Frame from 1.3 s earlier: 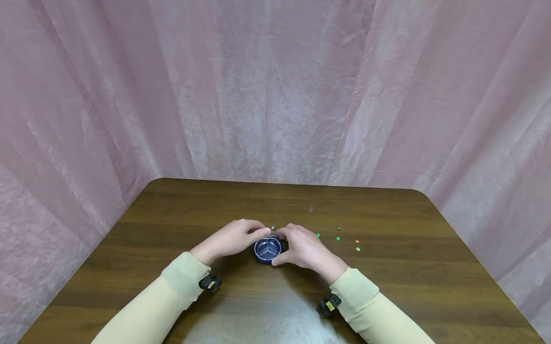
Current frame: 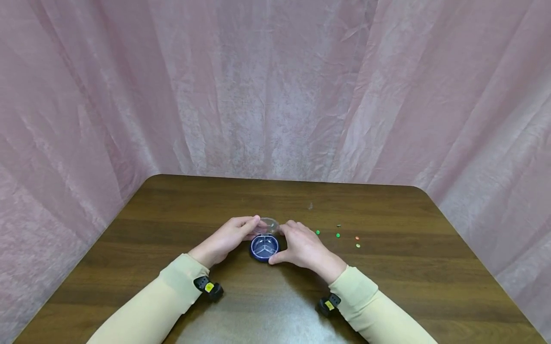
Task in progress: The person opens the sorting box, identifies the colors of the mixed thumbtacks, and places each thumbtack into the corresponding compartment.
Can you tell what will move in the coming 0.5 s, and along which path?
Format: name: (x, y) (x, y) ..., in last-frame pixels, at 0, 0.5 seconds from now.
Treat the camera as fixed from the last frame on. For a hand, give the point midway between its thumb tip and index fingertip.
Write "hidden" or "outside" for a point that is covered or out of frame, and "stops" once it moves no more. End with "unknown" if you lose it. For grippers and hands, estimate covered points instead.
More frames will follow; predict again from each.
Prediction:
right hand: (271, 248) (285, 227)

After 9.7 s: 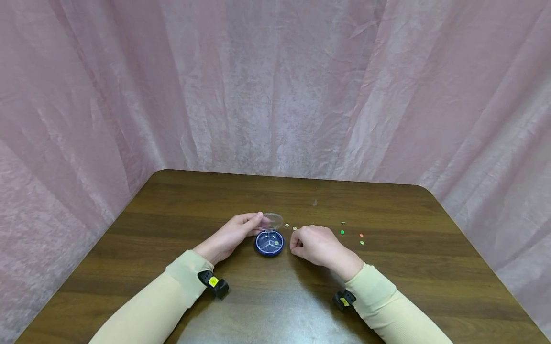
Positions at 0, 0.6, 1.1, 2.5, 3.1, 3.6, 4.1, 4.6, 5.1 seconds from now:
green thumbtack: (292, 251) (286, 245) (270, 246) stops
yellow-green thumbtack: hidden hidden hidden (296, 242) (296, 242) (296, 242) (297, 244) (293, 240) (287, 235)
right hand: (294, 250) (287, 244) (270, 244) (294, 235) (296, 241) (299, 243) (300, 244) (294, 238) (287, 234)

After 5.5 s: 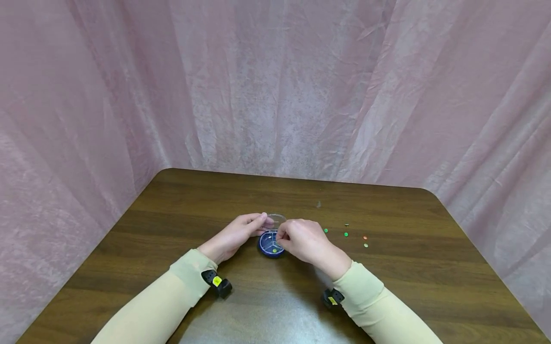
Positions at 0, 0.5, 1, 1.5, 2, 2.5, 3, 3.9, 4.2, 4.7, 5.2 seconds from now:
yellow-green thumbtack: (278, 241) (273, 246) stops
orange thumbtack: hidden hidden hidden (301, 241) (301, 241) (301, 242) (300, 243) (301, 244) (301, 245) (296, 239) (280, 233)
right hand: (278, 241) (272, 245) (280, 241) (304, 237) (302, 242) (304, 243) (302, 245) (304, 245) (304, 245) (296, 240) (280, 234)

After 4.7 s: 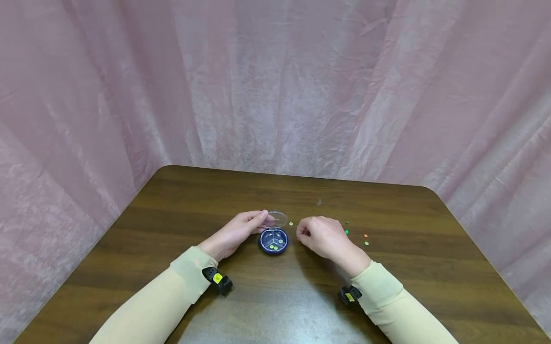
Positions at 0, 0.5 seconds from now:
orange thumbtack: (298, 236) (282, 230)
right hand: (298, 237) (282, 231)

